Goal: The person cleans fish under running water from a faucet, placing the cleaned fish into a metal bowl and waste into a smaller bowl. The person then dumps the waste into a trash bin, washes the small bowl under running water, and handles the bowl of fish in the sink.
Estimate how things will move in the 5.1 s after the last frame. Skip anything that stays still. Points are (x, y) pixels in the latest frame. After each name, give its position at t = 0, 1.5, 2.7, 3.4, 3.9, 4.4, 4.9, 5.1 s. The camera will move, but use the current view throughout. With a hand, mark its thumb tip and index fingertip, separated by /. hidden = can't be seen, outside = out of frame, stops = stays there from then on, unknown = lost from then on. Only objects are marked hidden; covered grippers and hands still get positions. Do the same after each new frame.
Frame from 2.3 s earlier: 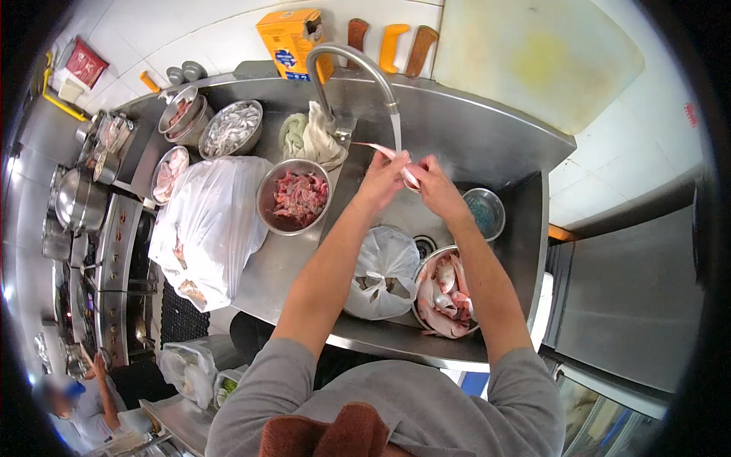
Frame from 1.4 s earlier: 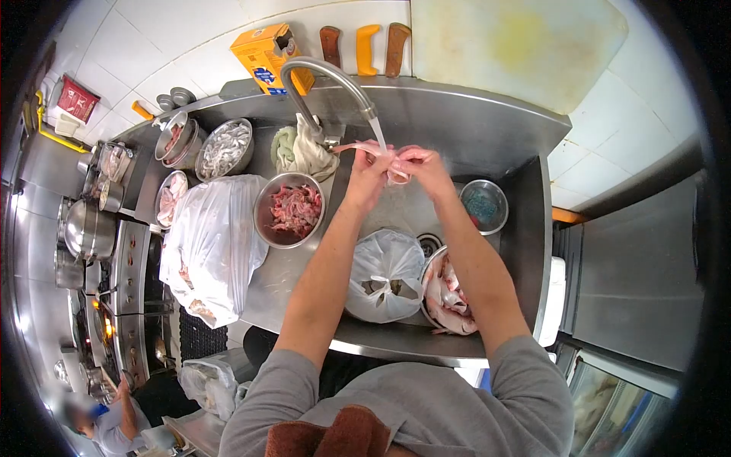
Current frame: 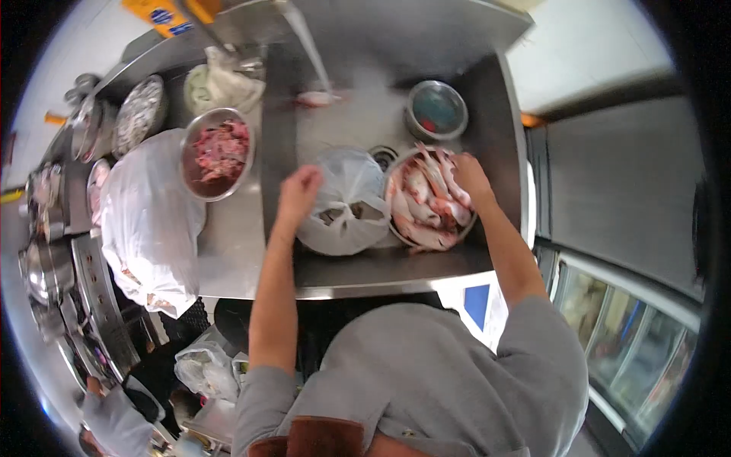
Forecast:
pale pink fish: (319, 99) (328, 116) (285, 142) (296, 151) (324, 110) (319, 115) (322, 111) (307, 111)
left hand: (318, 176)/(318, 173) (327, 193)/(327, 188) (307, 120)/(304, 107) (301, 128)/(298, 113) (339, 131)/(332, 96) (339, 140)/(331, 100) (343, 129)/(329, 95) (335, 131)/(320, 96)
right hand: (455, 170)/(448, 156) (333, 104)/(336, 106) (337, 147)/(333, 138) (342, 141)/(332, 129) (357, 136)/(347, 130) (345, 148)/(345, 143) (349, 131)/(348, 125) (341, 130)/(344, 120)

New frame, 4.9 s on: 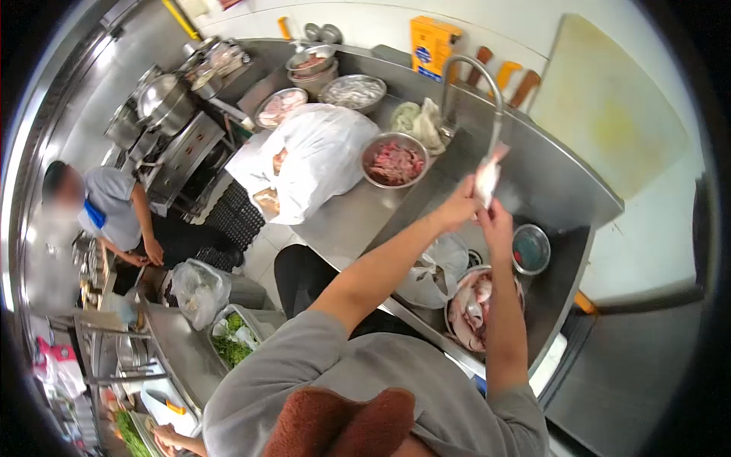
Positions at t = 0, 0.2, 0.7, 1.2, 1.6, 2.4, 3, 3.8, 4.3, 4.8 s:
pale pink fish: (488, 179) (480, 173) (477, 167) (467, 183) (465, 179) (463, 179) (455, 187) (454, 188) (462, 185) (467, 182)
left hand: (481, 204)/(486, 181) (477, 201)/(481, 178) (475, 196)/(481, 171) (478, 201)/(478, 184) (478, 198)/(477, 186) (469, 200)/(469, 186) (463, 209)/(460, 187) (462, 208)/(458, 192) (467, 205)/(469, 191) (473, 201)/(476, 185)
right hand: (480, 209)/(481, 207) (480, 204)/(483, 200) (480, 193)/(485, 186) (487, 197)/(491, 194) (488, 194)/(492, 193) (476, 194)/(483, 197) (466, 209)/(468, 207) (460, 209)/(460, 201) (474, 201)/(477, 192) (477, 209)/(476, 198)

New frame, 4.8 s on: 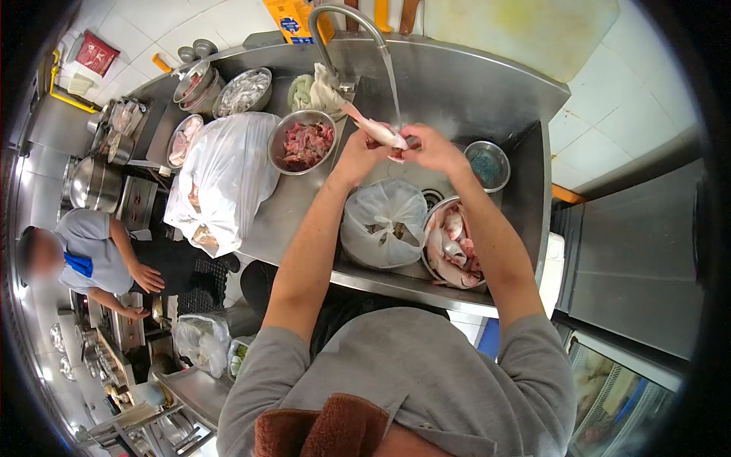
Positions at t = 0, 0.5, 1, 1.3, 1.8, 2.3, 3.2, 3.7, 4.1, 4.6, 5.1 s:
pale pink fish: (379, 131) (377, 125) (376, 125) (372, 126) (376, 129) (380, 129) (386, 144) (370, 116) (374, 119) (381, 127) (377, 128)
left hand: (393, 148)/(390, 130) (397, 148)/(393, 133) (393, 142)/(384, 122) (386, 140)/(369, 111) (389, 141)/(376, 124) (395, 137)/(380, 122) (376, 145)/(370, 135) (386, 134)/(373, 120) (387, 140)/(372, 126) (391, 156)/(382, 132) (390, 154)/(383, 131)
right hand: (402, 154)/(397, 143) (407, 141)/(405, 134) (404, 138)/(401, 129) (403, 150)/(397, 144) (406, 148)/(400, 140) (414, 143)/(414, 135) (397, 142)/(397, 142) (411, 139)/(413, 132) (406, 153)/(402, 144) (400, 161)/(399, 156) (401, 162)/(401, 156)

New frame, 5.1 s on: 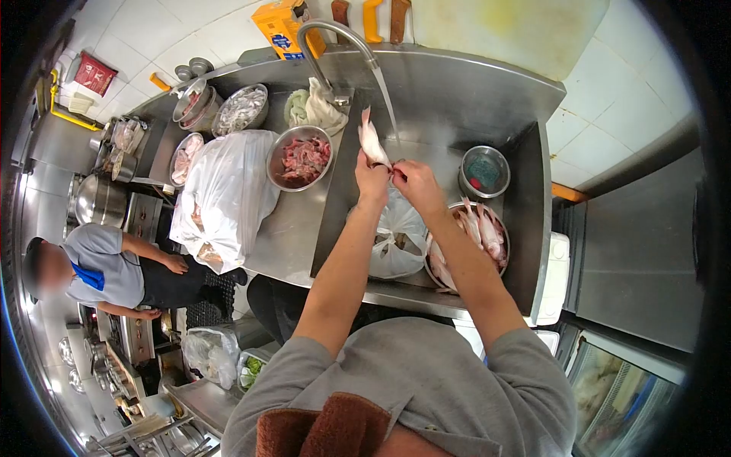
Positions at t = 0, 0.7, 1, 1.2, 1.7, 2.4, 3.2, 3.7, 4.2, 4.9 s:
pale pink fish: (371, 142) (370, 137) (369, 132) (371, 133) (373, 144) (373, 153) (360, 165) (367, 173) (381, 107) (382, 106)
red fish gills and guts: hidden (401, 167) (403, 170) (404, 172) (407, 177) (402, 150) hidden hidden hidden hidden
left hand: (386, 166)/(378, 143) (390, 151)/(376, 140) (385, 139)/(377, 137) (383, 139)/(381, 141) (378, 141)/(378, 146) (372, 143)/(378, 149) (361, 158)/(362, 161) (384, 176)/(377, 175) (398, 108)/(396, 107) (391, 107)/(392, 103)
right hand: (397, 175)/(397, 169) (402, 168)/(401, 165) (394, 172)/(400, 172) (394, 176)/(400, 174) (412, 181)/(413, 183) (401, 155)/(397, 152) (394, 137)/(394, 143) (369, 96)/(364, 94) (405, 129)/(405, 122) (399, 120)/(401, 112)

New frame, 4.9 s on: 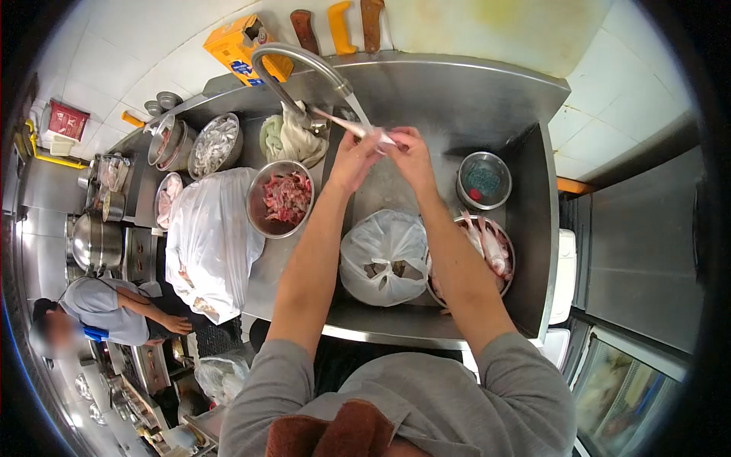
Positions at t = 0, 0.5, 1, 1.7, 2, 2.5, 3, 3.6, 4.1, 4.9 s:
left hand: (374, 133)/(375, 127) (374, 133)/(374, 132) (367, 130)/(367, 131) (367, 134)/(363, 128) (370, 139)/(361, 125) (375, 133)/(371, 131) (356, 128)/(366, 133) (351, 120)/(368, 126) stops
right hand: (385, 145)/(385, 134) (380, 148)/(381, 141) (389, 152)/(387, 145) (392, 143)/(387, 137) (400, 148)/(397, 143) (389, 154)/(380, 151) (374, 151)/(382, 157) (373, 146)/(373, 143) (379, 146)/(380, 147) (373, 144)/(377, 149)

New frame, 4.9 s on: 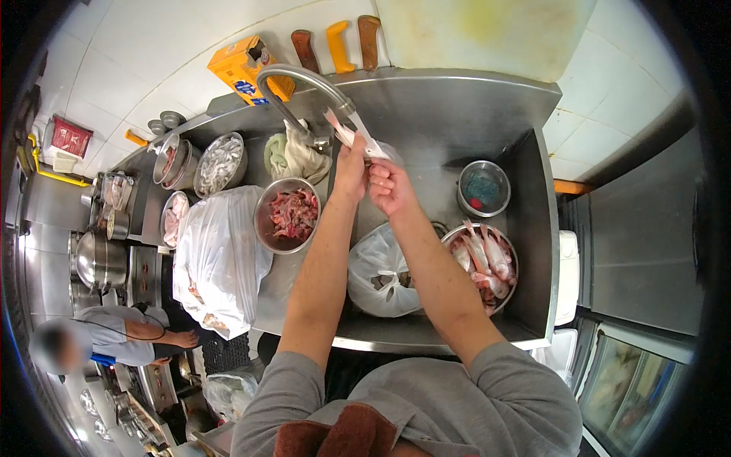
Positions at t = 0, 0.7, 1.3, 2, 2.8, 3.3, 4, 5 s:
pale pink fish: (358, 141) (361, 139) (362, 148) (368, 148) (373, 142) (372, 147) (365, 144) (362, 139)
left hand: (356, 134)/(365, 139) (366, 136)/(369, 139) (348, 131)/(364, 133) (354, 136)/(366, 133) (358, 128)/(372, 126) (357, 129)/(370, 122) (347, 126)/(364, 124) (339, 122)/(355, 122)
right hand: (376, 160)/(380, 164) (382, 159)/(385, 162) (376, 174)/(373, 166) (375, 184)/(378, 165) (372, 180)/(376, 157) (373, 185)/(374, 160) (376, 161)/(372, 153) (387, 159)/(381, 154)

